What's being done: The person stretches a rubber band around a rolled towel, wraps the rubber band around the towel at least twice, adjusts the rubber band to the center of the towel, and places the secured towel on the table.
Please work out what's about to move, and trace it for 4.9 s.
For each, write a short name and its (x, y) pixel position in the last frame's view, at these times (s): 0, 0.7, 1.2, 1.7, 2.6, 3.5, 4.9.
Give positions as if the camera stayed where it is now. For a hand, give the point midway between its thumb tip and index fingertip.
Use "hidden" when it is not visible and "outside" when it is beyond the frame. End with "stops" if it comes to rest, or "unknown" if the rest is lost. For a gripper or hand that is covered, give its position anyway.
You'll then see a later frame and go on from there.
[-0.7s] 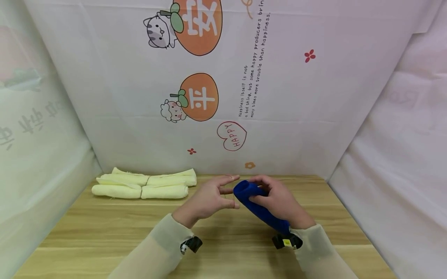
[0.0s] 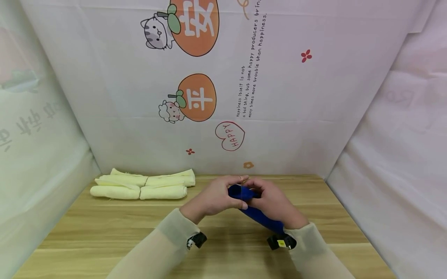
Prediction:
rolled blue towel: (258, 215) (255, 216) (254, 215) (252, 214) (254, 214) (244, 209) (252, 198)
thin rubber band: (242, 191) (245, 194) (240, 195) hidden hidden (225, 196) (236, 178)
left hand: (253, 191) (253, 189) (247, 187) (243, 189) (241, 193) (231, 187) (229, 199)
right hand: (246, 194) (247, 195) (244, 192) (239, 190) (239, 197) (232, 193) (246, 175)

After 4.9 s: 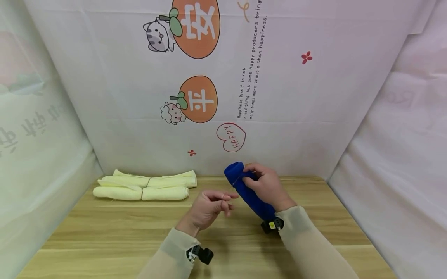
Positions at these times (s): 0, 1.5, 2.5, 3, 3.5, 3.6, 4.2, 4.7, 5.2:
rolled blue towel: (253, 198) (254, 207) (248, 210) (248, 205) (247, 206) (248, 207) (280, 210) (280, 210) (247, 209)
thin rubber band: (237, 179) hidden hidden (232, 194) (231, 193) (232, 193) (229, 196) stops
left hand: (230, 200) (239, 180) (234, 202) unknown
right hand: (247, 176) (242, 189) (239, 198) (243, 192) (241, 191) (241, 192) (236, 193) (239, 198) (237, 192)

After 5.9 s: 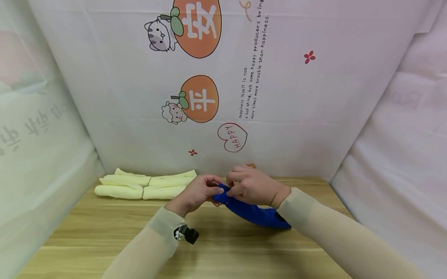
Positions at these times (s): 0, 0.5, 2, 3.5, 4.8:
rolled blue towel: (250, 212) (251, 212) (248, 208) (238, 199) (249, 207)
thin rubber band: (228, 198) (230, 198) (231, 197) (233, 195) (236, 194)
left hand: (229, 189) (228, 189) (230, 192) (210, 181) (228, 180)
right hand: (232, 195) (237, 195) (240, 195) (251, 197) (248, 191)

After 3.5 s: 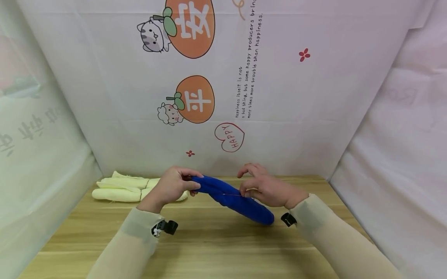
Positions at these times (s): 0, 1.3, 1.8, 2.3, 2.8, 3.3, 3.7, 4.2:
rolled blue towel: (235, 200) (246, 207) (246, 210) (239, 214) (239, 218) (245, 218) (245, 218) (238, 213)
left hand: (207, 182) (225, 181) (223, 178) (220, 178) (220, 181) (223, 192) (219, 192) (212, 186)
right hand: (248, 197) (245, 191) (238, 190) (231, 194) (234, 199) (236, 199) (237, 200) (238, 203)

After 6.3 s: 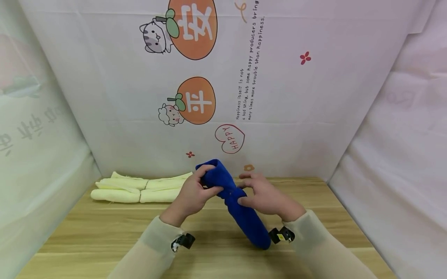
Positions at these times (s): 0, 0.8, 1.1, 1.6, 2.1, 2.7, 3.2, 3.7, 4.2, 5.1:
rolled blue towel: (237, 205) (234, 213) (237, 220) (239, 225) (239, 221) (236, 206) (234, 204) (235, 193) (239, 200) (238, 204)
thin rubber band: (231, 195) (226, 196) (227, 203) (229, 209) (231, 207) (232, 199) (230, 198) (233, 191) (238, 198) (234, 200)
left hand: (225, 179) (221, 177) (224, 177) (227, 183) (218, 189) (204, 185) (210, 183) (204, 172) (218, 182) (218, 187)
right hand: (240, 196) (234, 195) (237, 200) (239, 205) (242, 205) (248, 198) (241, 191) (242, 200) (247, 200) (248, 197)

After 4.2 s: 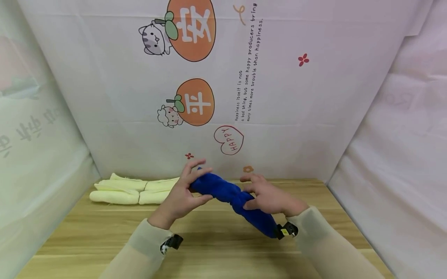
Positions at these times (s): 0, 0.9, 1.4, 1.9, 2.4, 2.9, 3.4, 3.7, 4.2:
rolled blue towel: (238, 201) (237, 205) (234, 207) (231, 211) (228, 212) (227, 213) (233, 214) (237, 213) (236, 209)
thin rubber band: (237, 199) (233, 202) (231, 203) (229, 207) (226, 208) (226, 211) (233, 212) (237, 211) (238, 209)
left hand: (216, 183) (217, 188) (216, 186) (218, 185) (217, 185) (212, 183) (215, 190) (212, 194) (208, 192)
right hand: (246, 202) (247, 198) (238, 201) (235, 207) (234, 209) (233, 211) (241, 212) (247, 210) (250, 207)

